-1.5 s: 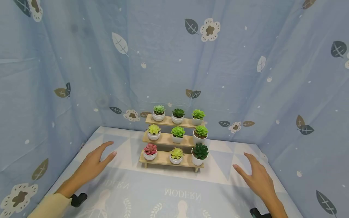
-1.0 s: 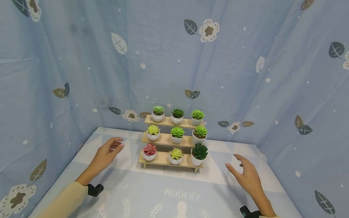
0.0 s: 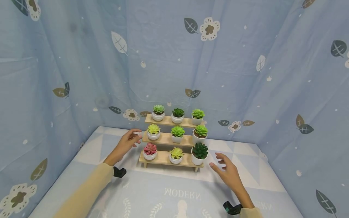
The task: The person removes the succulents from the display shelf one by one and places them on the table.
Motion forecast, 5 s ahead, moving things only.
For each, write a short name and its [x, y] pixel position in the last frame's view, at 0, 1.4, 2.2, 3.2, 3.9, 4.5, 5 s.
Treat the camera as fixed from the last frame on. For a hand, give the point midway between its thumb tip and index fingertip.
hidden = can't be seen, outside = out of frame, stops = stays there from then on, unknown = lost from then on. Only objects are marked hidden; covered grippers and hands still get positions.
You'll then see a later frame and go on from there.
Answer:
dark green succulent in white pot: [200, 154] [200, 154] [199, 154] [200, 156] [209, 158] [220, 166] [228, 172]
right hand: [211, 158] [202, 154] [199, 153] [199, 154] [208, 156] [220, 164] [227, 170]

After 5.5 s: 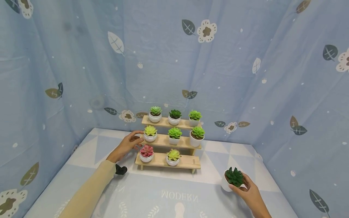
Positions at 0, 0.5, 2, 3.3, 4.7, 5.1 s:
dark green succulent in white pot: [232, 179] [238, 184] [245, 185] [243, 180] stops
right hand: [232, 177] [239, 182] [247, 184] [247, 175] [225, 156] [212, 155]

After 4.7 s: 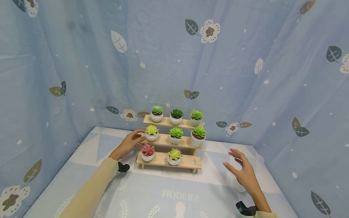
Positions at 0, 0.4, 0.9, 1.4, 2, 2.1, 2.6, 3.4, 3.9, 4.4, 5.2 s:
yellow-green succulent in white pot: [174, 157] [174, 157] [174, 157] [174, 157] [174, 157] [174, 157] [174, 157] [174, 157] [174, 157] [176, 157] [182, 157]
right hand: [226, 156] [214, 156] [200, 155] [190, 155] [180, 156] [179, 156] [175, 155] [172, 155] [172, 155] [173, 155] [178, 155]

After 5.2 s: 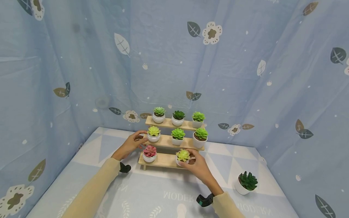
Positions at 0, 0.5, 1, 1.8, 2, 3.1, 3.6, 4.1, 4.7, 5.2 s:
yellow-green succulent in white pot: [183, 158] [187, 159] [191, 159] [197, 162] [200, 163] [209, 168] [213, 172] [217, 174] [219, 177] [221, 179]
right hand: [180, 156] [183, 156] [187, 157] [195, 160] [197, 162] [206, 167] [210, 170] [214, 172] [217, 175] [218, 177]

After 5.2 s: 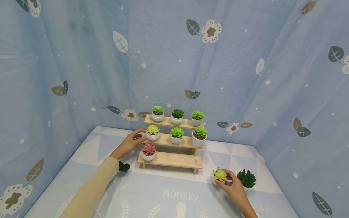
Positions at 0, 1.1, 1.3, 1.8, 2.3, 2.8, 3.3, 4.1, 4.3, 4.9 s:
right hand: [217, 175] [216, 177] [216, 178] [216, 176] [218, 168] [212, 159] [199, 153] [178, 150] [173, 150] [161, 152]

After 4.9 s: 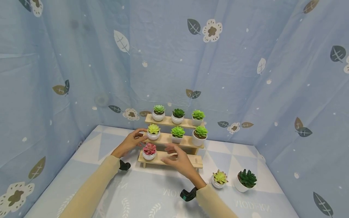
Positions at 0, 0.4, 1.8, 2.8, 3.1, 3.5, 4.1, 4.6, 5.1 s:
pink-red succulent in white pot: [149, 151] [149, 151] [149, 152] [151, 152] [151, 151] [152, 151] [155, 152] [159, 153] [164, 153]
right hand: [162, 152] [157, 151] [147, 150] [147, 150] [147, 150] [148, 150] [151, 151] [155, 152] [159, 152]

